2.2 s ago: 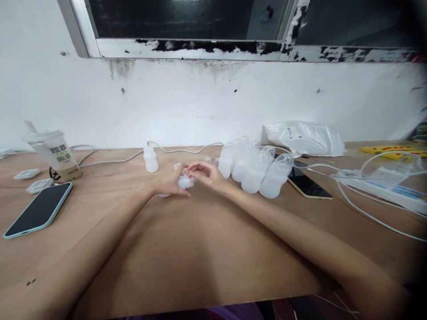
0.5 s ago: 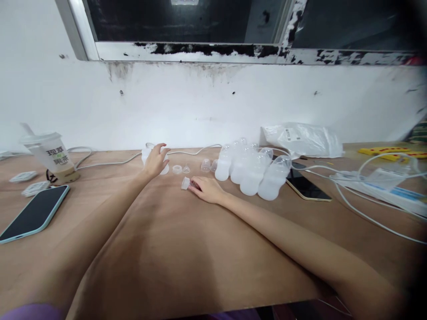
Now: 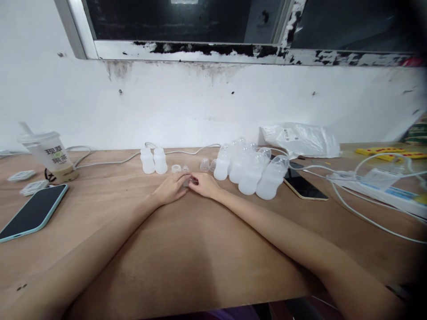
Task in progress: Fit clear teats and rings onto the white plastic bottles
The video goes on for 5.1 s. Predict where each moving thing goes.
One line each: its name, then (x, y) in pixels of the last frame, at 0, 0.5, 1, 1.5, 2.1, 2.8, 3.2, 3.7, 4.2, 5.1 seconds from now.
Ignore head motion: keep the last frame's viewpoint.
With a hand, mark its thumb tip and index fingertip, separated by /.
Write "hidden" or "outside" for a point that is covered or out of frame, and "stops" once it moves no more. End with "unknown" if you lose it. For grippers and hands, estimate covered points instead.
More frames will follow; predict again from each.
white screw ring: (187, 182) (173, 178) hidden hidden hidden hidden hidden (167, 171) stops
clear teat: (192, 181) (193, 170) hidden hidden hidden hidden hidden (194, 169) stops
left hand: (189, 190)/(194, 177) (176, 181)/(176, 176) (178, 167)/(180, 163) (178, 167)/(178, 163) (172, 168)/(172, 165) (149, 166)/(140, 155) (146, 167)/(140, 157) (148, 160)/(135, 148) (147, 164)/(138, 151) (147, 164)/(139, 152)
right hand: (191, 183)/(191, 183) (196, 174)/(195, 170) (195, 168)/(193, 170) (189, 166)/(189, 164) (175, 170)/(172, 166) (159, 171)/(161, 160) (157, 172)/(159, 160) (200, 166)/(202, 156) (201, 170)/(202, 159) (198, 166)/(196, 166)

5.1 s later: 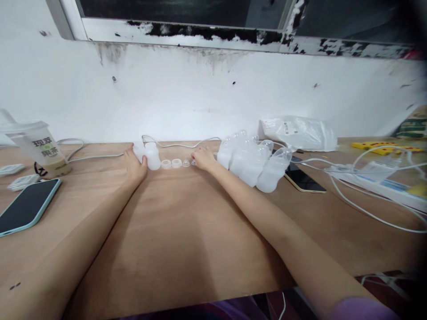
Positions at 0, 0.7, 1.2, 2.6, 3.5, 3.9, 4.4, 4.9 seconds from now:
white plastic bottle: hidden hidden hidden (182, 182) (166, 183) (164, 179) (167, 180) (177, 183)
clear dome cap: hidden hidden hidden (201, 178) (198, 162) (213, 167) (215, 164) (217, 163)
white screw ring: hidden hidden hidden (192, 180) (181, 169) (174, 162) (178, 166) (188, 181)
clear teat: hidden hidden hidden hidden (189, 166) (179, 155) (185, 160) (196, 178)
left hand: (145, 157)/(135, 144) (143, 157)/(133, 145) (143, 157)/(130, 145) (192, 187)/(189, 176) (191, 174)/(186, 173) (182, 165)/(178, 169) (187, 172)/(181, 170) (195, 191)/(188, 172)
right hand: (197, 159)/(195, 159) (196, 154)/(198, 149) (196, 158)/(199, 153) (195, 175)/(194, 173) (199, 170)/(197, 158) (210, 174)/(215, 158) (212, 174)/(212, 170) (198, 172)/(195, 176)

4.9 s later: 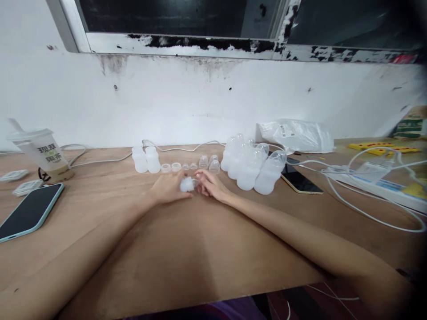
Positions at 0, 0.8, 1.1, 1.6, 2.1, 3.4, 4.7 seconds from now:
white plastic bottle: (176, 187) (175, 186) (175, 186) (151, 171) stops
white screw ring: (187, 184) (187, 183) (187, 182) (189, 179) (190, 184) (181, 180) (178, 174)
clear teat: (195, 181) (194, 181) (194, 180) (196, 179) (197, 183) (186, 177) (189, 174)
left hand: (194, 194)/(187, 176) (190, 191)/(186, 170) (190, 190)/(185, 169) (159, 168)/(156, 161) (154, 167)/(146, 154) (184, 185)/(185, 172) (178, 181)/(179, 174)
right hand: (197, 176)/(194, 180) (197, 184)/(195, 175) (194, 182)/(189, 175) (193, 184)/(190, 175) (196, 187)/(189, 179) (185, 177)/(181, 176) (190, 176)/(187, 174)

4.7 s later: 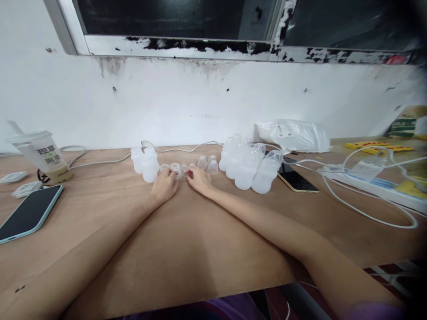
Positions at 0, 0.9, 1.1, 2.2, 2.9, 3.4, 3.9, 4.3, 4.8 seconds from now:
white plastic bottle: hidden hidden hidden (177, 189) (168, 184) (170, 185) stops
clear dome cap: hidden hidden hidden (197, 182) (206, 161) (204, 169) stops
white screw ring: hidden hidden hidden (189, 186) (180, 178) (181, 179) (181, 179) (180, 179) (183, 183)
left hand: (176, 181)/(178, 174) (177, 181)/(178, 173) (177, 181)/(177, 171) (191, 193)/(188, 179) (190, 185)/(179, 172) (190, 185)/(179, 172) (191, 191)/(180, 173) (190, 192)/(180, 171) (190, 194)/(183, 176)
right hand: (189, 176)/(186, 174) (193, 174)/(190, 171) (228, 147)/(234, 138) (196, 189)/(197, 189) (210, 167)/(205, 159) (206, 170)/(203, 162) (181, 182)/(185, 181) (187, 186)/(181, 178) (191, 185)/(188, 182)

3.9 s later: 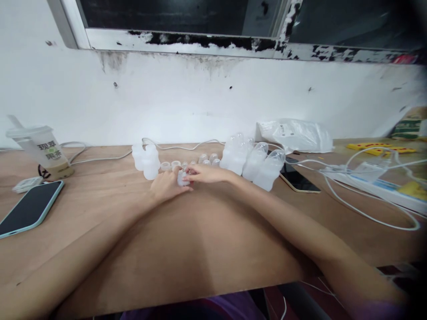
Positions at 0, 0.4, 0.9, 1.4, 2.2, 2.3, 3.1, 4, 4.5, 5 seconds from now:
white plastic bottle: (173, 183) (172, 182) (173, 185) (173, 187) (122, 163) (118, 162) (135, 166) (140, 166) stops
clear teat: (189, 173) (188, 176) (191, 179) (192, 183) (192, 182) (191, 182) (191, 184) (192, 182) (191, 183) (197, 174)
left hand: (192, 190)/(181, 172) (191, 190)/(182, 169) (192, 192)/(185, 174) (192, 195)/(185, 180) (131, 153)/(134, 153) (125, 149)/(124, 153) (130, 151)/(129, 153) (117, 141)/(120, 138) (188, 190)/(191, 179) (187, 187)/(183, 179)
right hand: (182, 180)/(186, 180) (188, 185)/(182, 176) (192, 184)/(190, 181) (195, 189)/(190, 186) (194, 187)/(187, 184) (195, 186)/(187, 186) (193, 187)/(186, 188) (193, 186)/(187, 182) (190, 187)/(187, 183) (198, 174)/(196, 177)

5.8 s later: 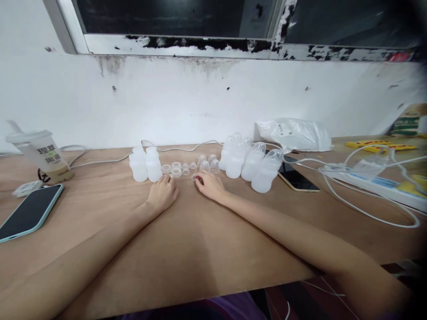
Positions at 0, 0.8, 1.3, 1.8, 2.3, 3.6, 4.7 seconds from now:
right hand: (197, 179)/(194, 179) (196, 181)/(192, 176) (196, 182)/(192, 179) (196, 182)/(192, 178) (201, 163)/(197, 156) (240, 150)/(240, 144) (235, 152)/(235, 143)

